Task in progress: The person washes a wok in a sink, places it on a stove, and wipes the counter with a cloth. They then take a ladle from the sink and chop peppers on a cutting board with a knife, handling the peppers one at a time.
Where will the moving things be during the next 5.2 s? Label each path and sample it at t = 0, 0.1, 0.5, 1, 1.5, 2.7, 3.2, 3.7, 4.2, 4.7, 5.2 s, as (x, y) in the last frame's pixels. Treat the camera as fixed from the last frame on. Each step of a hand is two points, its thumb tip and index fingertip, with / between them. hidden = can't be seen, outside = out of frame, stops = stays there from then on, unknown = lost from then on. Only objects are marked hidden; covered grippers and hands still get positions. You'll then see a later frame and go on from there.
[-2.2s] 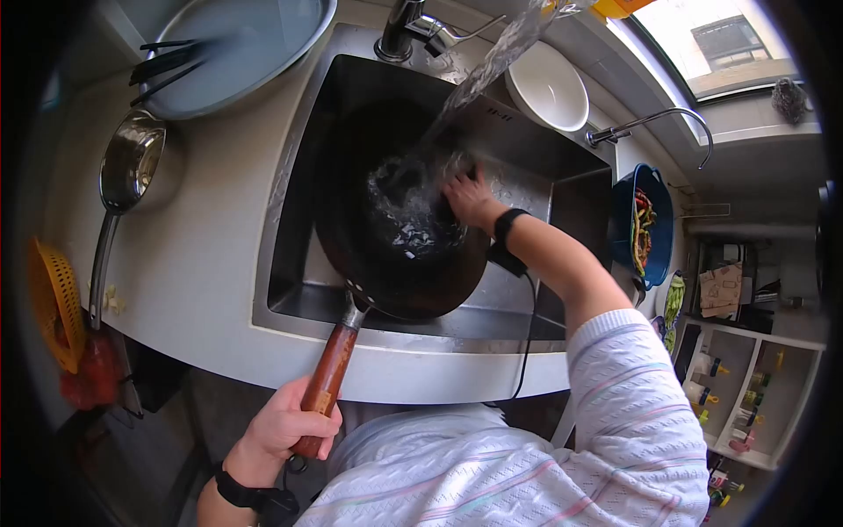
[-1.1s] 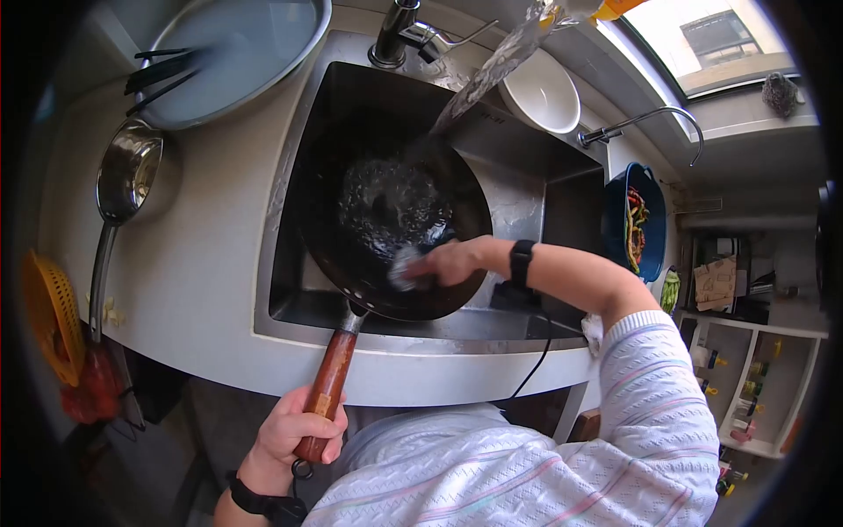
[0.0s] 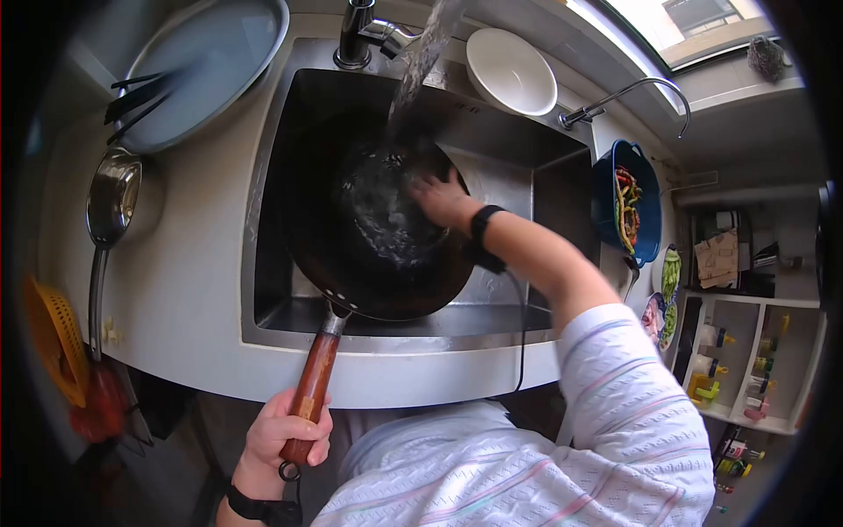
black wok with wooden handle: (383, 217) (381, 217) (376, 216) (378, 217) (380, 196) hidden hidden (472, 208) (367, 283) (557, 357) outside
gray scouring pad: (415, 182) (382, 185) (491, 187) (505, 184) (519, 182) (519, 182) (519, 182) (519, 182) (519, 182) (519, 182) hidden
chrome faucet lever: (411, 36) (411, 36) (411, 36) (430, 18) (424, 23) (424, 23) (424, 23) hidden hidden hidden hidden
left hand: (312, 431)/(326, 400) (310, 429)/(327, 399) (306, 428)/(319, 399) (302, 417)/(325, 395) (332, 429)/(336, 395) unknown
right hand: (427, 214)/(408, 198) (395, 209)/(377, 188) (502, 214)/(491, 209) (424, 39)/(420, 22) (626, 333)/(626, 312) unknown

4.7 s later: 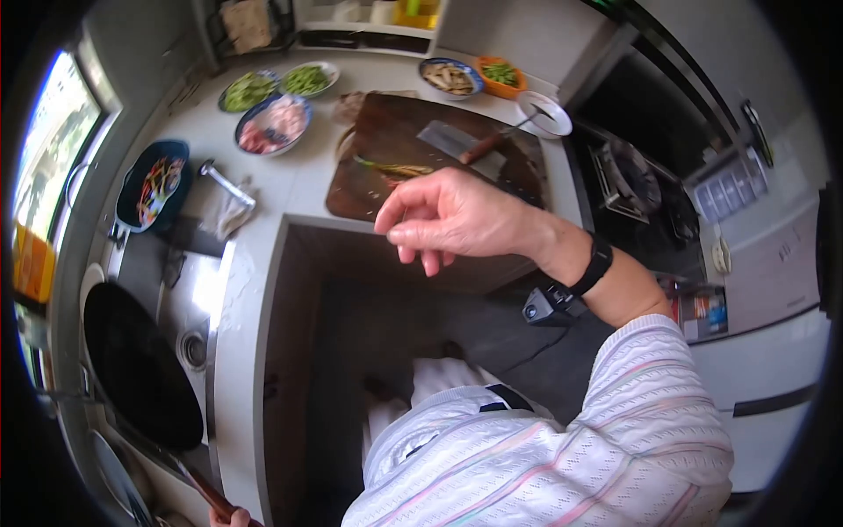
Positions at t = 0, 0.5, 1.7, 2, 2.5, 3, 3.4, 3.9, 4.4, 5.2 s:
black wok with wooden handle: (142, 366) (212, 345) (653, 162) (655, 160) (653, 160) (646, 155) stops
spatula with wooden handle: (501, 137) (501, 137) (501, 137) (501, 137) (501, 137) (501, 137) (501, 137) (500, 127) (479, 110) (479, 107)
left hand: (242, 510)/(235, 509) (343, 525)/(321, 503) (626, 148)/(631, 167) (614, 106)/(614, 125) (596, 105)/(597, 108) (519, 104)/(505, 95) (377, 210)/(380, 198) (347, 180)/(354, 171) (211, 200)/(212, 190) (161, 224)/(168, 221)
right hand: (392, 237)/(383, 239) (627, 270)/(616, 271) (655, 304)/(648, 306) (651, 291)/(644, 294) (645, 280)/(637, 281) (627, 275)/(620, 277) (562, 214)/(555, 212) (473, 138)/(465, 131) (449, 110)/(440, 102) (226, 199)/(225, 177)

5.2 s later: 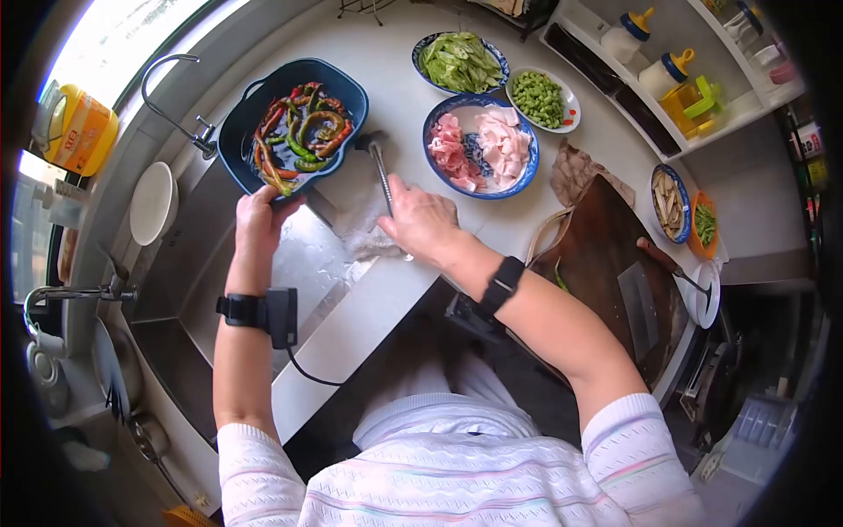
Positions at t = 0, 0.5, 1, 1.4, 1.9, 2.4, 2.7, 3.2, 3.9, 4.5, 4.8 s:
steel ladle: (383, 178) (445, 149) (681, 274) (670, 281) (360, 369) (130, 424) (123, 398) (104, 393) (137, 232) (147, 234) (147, 234)
blue basket of peppers: (294, 129) (308, 140) (328, 132) stops
white dishcloth: (371, 231) (371, 231) (371, 231) (371, 231) (371, 231) (371, 231) (371, 231) (371, 231) (371, 231) (382, 215) (435, 229)
left hand: (276, 185)/(287, 181) (289, 201)/(299, 194) (321, 188)/(324, 194) (384, 302)/(377, 282) (426, 426)/(436, 417) (143, 443)/(142, 437) (125, 421)/(126, 415) (120, 427)/(108, 414) (121, 256)/(121, 254) (380, 234)/(355, 215) (447, 249)/(433, 230)
right hand: (387, 217)/(396, 180) (453, 193)/(457, 158) (680, 288)/(671, 276) (671, 300)/(658, 286) (384, 393)/(368, 371) (251, 425)/(250, 411) (255, 424)/(256, 413) (276, 415)/(279, 407) (381, 404)/(377, 396) (538, 397)/(528, 387) (581, 398)/(571, 391)

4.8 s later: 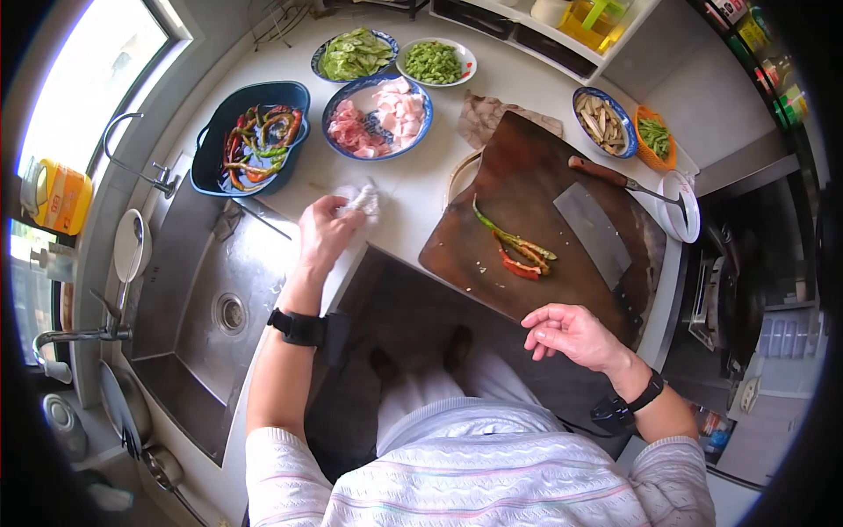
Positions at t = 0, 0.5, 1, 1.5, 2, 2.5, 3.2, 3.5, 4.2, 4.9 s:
blue basket of peppers: (252, 140) (252, 140) (250, 141) (263, 198) (285, 208) (341, 178) (353, 169) stops
white dishcloth: (356, 203) (480, 114) stops
blue patterned plate of sliced meat: (377, 117) (377, 117) (377, 117) (377, 117) (433, 95) (526, 81) stops
cleaver with black handle: (595, 237) (595, 237) (595, 237) (595, 237) (595, 237) (595, 237) (595, 237) (593, 232) (569, 247) (546, 263)
long yellow-red chili pepper: hidden hidden hidden (241, 232) (241, 232) (241, 232) (343, 198) (429, 174) (504, 252) (492, 246)
left hand: (359, 213)/(347, 201) (475, 128)/(447, 109) (241, 186)/(244, 193) (239, 261)/(241, 258) (250, 270)/(250, 262) (297, 233)/(297, 233) (329, 203)/(345, 192) (413, 189)/(436, 177) (490, 268)/(500, 256) (498, 270)/(506, 262)
right hand: (535, 333)/(523, 328) (582, 339)/(570, 334) (559, 292)/(543, 288) (405, 137)/(398, 137) (464, 123)/(454, 120) (545, 104)/(535, 102) (628, 286)/(631, 257) (622, 310)/(621, 266) (623, 308)/(615, 298) (601, 302)/(603, 298)

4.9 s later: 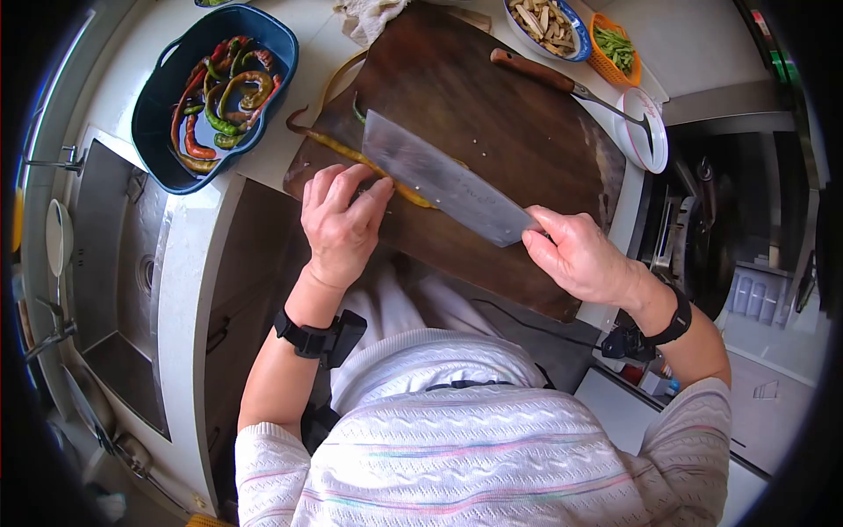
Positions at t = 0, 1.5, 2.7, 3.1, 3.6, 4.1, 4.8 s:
cleaver with black handle: (445, 180) (392, 177) (549, 190) (551, 189) (553, 178) (440, 183) (419, 186)
long yellow-red chili pepper: (362, 161) (349, 162) (409, 140) stops
green chili pepper: hidden hidden (200, 86) (174, 46) (408, 207) stops
left hand: (381, 192)/(387, 181) (325, 166)/(331, 154) (192, 96)/(207, 84) (169, 58)/(166, 46) (394, 222)/(414, 201) (395, 217)/(397, 208) (390, 217)/(399, 204)
right hand: (527, 238)/(532, 232) (437, 258)/(455, 257) (567, 261)/(570, 260) (568, 258)/(570, 260) (574, 251)/(583, 259) (520, 218)/(537, 214) (494, 226)/(514, 223)

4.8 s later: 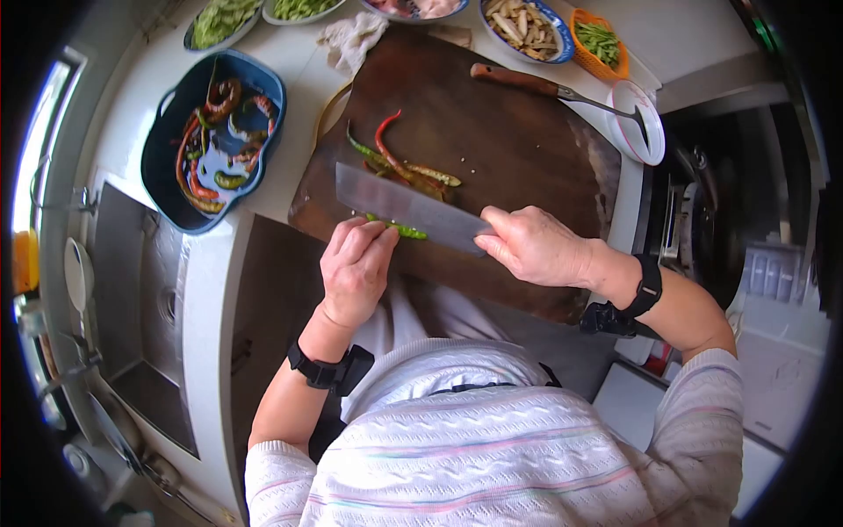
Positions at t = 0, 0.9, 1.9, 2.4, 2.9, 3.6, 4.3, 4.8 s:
cleaver with black handle: (411, 211) (481, 164) (475, 158) (476, 162) (469, 168) (464, 160) (466, 156) (448, 154)
green chili pepper: (399, 229) (454, 190) (449, 179) (447, 180) (446, 179) (444, 180) (443, 181) (433, 184)
bunch of split chili peppers: (402, 174) (441, 162) (424, 159) (420, 159) (416, 158) (413, 158) (411, 158) (400, 160)
left hand: (388, 242)/(393, 230) (442, 203)/(447, 165) (434, 186)/(439, 169) stops
right hand: (484, 243)/(503, 237) (518, 239)/(528, 237) (512, 225)/(527, 229) (514, 226)/(529, 231) (507, 229)/(521, 233) (503, 221)/(518, 228) (500, 217)/(518, 223) (481, 219)/(498, 222)

